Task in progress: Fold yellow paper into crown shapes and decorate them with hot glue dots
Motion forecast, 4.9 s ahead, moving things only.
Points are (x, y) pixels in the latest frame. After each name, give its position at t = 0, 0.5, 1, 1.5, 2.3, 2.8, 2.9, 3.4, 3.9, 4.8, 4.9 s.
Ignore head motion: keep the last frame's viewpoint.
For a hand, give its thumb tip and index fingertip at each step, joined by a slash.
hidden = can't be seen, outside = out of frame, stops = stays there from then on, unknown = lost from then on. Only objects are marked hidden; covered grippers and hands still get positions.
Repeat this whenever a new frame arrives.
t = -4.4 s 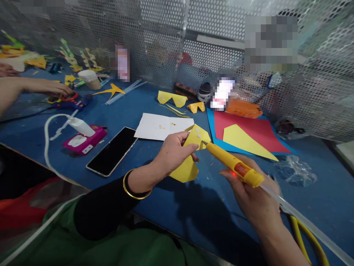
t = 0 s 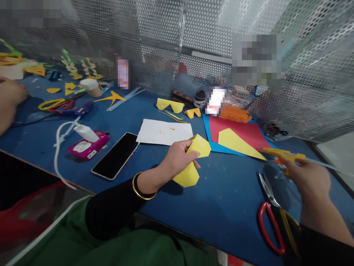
yellow folded paper cutout shaped like glasses: (192, 160) (194, 164) (197, 167) (200, 167) (198, 167) (195, 161) (195, 159) (204, 153) (204, 156) (205, 160) (206, 160)
tiny shiny decorative gem: hidden hidden hidden hidden hidden (218, 140) (221, 149) (227, 150) (220, 154) stops
left hand: (200, 154)/(201, 153) (201, 158)/(203, 158) (204, 161)/(207, 160) (205, 162)/(210, 159) (203, 161)/(210, 158) (202, 154)/(204, 152) (203, 153)/(205, 150) (212, 149)/(212, 146) (212, 151)/(211, 148) (212, 152)/(212, 152) (214, 151)/(213, 153)
right hand: (277, 157)/(290, 168) (275, 162)/(287, 171) (253, 147)/(255, 147) (172, 131)/(171, 132) (173, 128)/(174, 129) (218, 135)/(219, 134) (222, 141)/(222, 140) (229, 149)/(228, 143) (220, 153)/(220, 151) (222, 151)/(225, 150) (221, 152)/(224, 151)

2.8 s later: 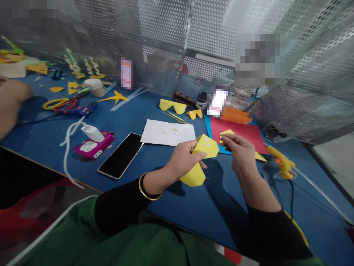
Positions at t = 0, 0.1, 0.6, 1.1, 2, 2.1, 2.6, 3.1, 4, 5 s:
yellow folded paper cutout shaped like glasses: (199, 161) (198, 160) (207, 154) (207, 156) (208, 160) stops
tiny shiny decorative gem: (221, 141) (224, 150) (230, 151) (222, 155) stops
left hand: (205, 155)/(208, 153) (207, 154)/(208, 151) (215, 150)/(214, 147) (215, 152)/(214, 149) (215, 153)/(215, 153) (217, 152)/(216, 154) (220, 154)/(216, 156) (218, 152)/(215, 155) (219, 152)/(216, 155) (216, 155)/(212, 152)
right hand: (221, 137)/(221, 136) (225, 143)/(224, 142) (232, 150)/(230, 145) (223, 154)/(223, 152) (225, 152)/(227, 151) (223, 153)/(226, 152) (221, 155)/(223, 155) stops

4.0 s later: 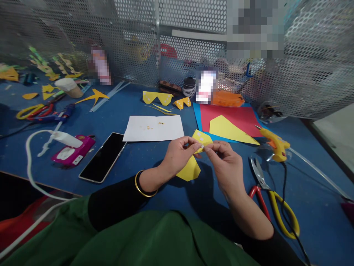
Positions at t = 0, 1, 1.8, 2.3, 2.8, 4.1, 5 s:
right hand: (206, 147)/(205, 149) (207, 147)/(207, 148) (207, 147)/(208, 150) (215, 153)/(211, 142) (209, 156)/(201, 143) (211, 157)/(201, 144) (213, 155)/(203, 145)

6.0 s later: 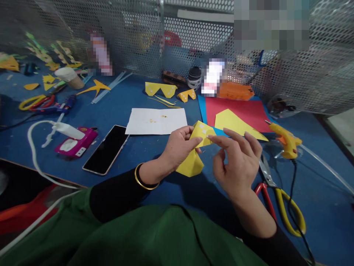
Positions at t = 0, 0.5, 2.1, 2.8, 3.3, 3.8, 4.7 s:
yellow folded paper cutout shaped like glasses: (196, 149) (197, 152) (213, 139) (211, 145) (211, 142) (202, 132) (196, 133)
yellow hot glue gun: (288, 140) (288, 140) (288, 140) (316, 138) (347, 136) (227, 136) (215, 143)
left hand: (203, 139)/(203, 136) (208, 143)/(208, 140) (197, 132)/(196, 119) (195, 134)/(193, 123) (192, 132)/(190, 122) (187, 128)/(184, 116) (189, 129)/(188, 116)
right hand: (221, 150)/(211, 139) (221, 137)/(221, 134) (229, 135)/(228, 130) unknown

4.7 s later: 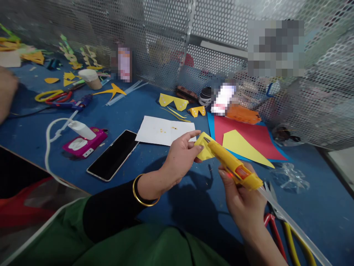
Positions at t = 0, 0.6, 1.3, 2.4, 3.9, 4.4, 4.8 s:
yellow folded paper cutout shaped like glasses: (209, 150) (209, 151) (209, 151) (210, 151) (215, 153) (220, 154) (211, 160)
yellow hot glue gun: (235, 166) (235, 167) (235, 167) (235, 167) (248, 169) (284, 161) (306, 168)
left hand: (203, 146)/(202, 132) (204, 146)/(202, 132) (204, 146)/(203, 132) (204, 145)/(202, 132) (205, 147)/(203, 132) (204, 146)/(202, 132) (194, 152)/(192, 139)
right hand: (221, 170)/(222, 165) (221, 171)/(223, 165) (221, 171)/(224, 162) (221, 172)/(227, 158) (231, 172)/(229, 167) (257, 164)/(249, 160) (292, 164)/(297, 171)

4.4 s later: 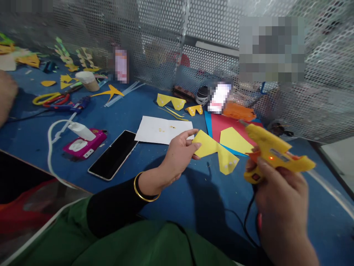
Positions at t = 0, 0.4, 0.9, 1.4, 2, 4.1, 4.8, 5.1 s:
yellow folded paper cutout shaped like glasses: (216, 150) (208, 156) (205, 161) (204, 160) (199, 165) (198, 165) (198, 165) (195, 158)
yellow hot glue gun: (274, 153) (299, 161) (288, 163) (284, 161) (273, 163) hidden (289, 167) (289, 167)
left hand: (201, 143)/(199, 130) (192, 149)/(190, 137) (190, 154)/(190, 141) (190, 155)/(189, 144) (188, 159)/(181, 145) (317, 262)/(311, 209) (172, 123)/(172, 125) (178, 139)/(179, 143)
right hand: (251, 158)/(244, 155) (285, 158)/(291, 164) (277, 161)/(298, 180) (280, 162)/(294, 173) (271, 168)/(279, 173) unknown

